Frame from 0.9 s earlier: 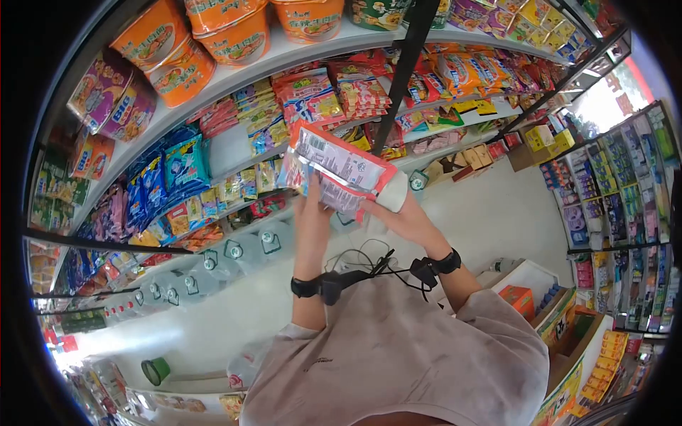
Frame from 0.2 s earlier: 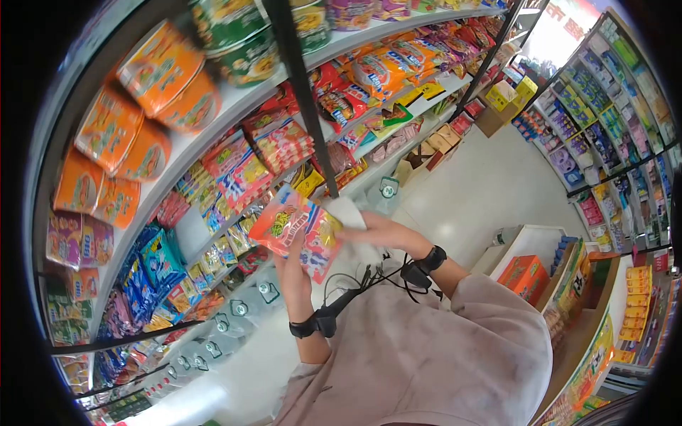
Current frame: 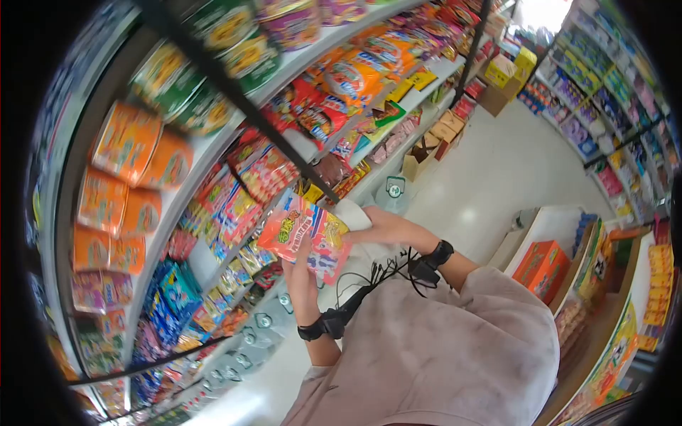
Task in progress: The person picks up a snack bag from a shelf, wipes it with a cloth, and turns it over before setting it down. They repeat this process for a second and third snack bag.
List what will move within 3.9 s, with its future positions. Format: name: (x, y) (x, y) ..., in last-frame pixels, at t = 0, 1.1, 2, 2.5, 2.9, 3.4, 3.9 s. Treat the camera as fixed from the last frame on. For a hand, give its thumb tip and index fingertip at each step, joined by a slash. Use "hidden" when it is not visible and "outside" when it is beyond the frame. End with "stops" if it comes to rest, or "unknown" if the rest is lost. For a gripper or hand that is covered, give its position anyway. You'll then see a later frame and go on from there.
red-pink snack bag: (305, 234) (401, 121) hidden hidden hidden hidden hidden
white cloth: (353, 215) (424, 117) (410, 177) (367, 222) (364, 240) (355, 243) (343, 244)
bunch of yellow and pink snack bags: (179, 245) (179, 245) (179, 245) (179, 245) (177, 249) (168, 262) (168, 274)
left hand: (306, 239)/(296, 227) (347, 197)/(351, 197) (198, 274)/(203, 268) (162, 252)/(168, 244) (164, 255)/(165, 250) (163, 275)/(165, 261) (157, 298)/(161, 270)
right hand: (347, 239)/(342, 229) (412, 120)/(410, 118) (414, 166)/(408, 166) (366, 213)/(367, 207) (360, 230)/(364, 221) (350, 235)/(353, 226) (341, 237)/(343, 229)

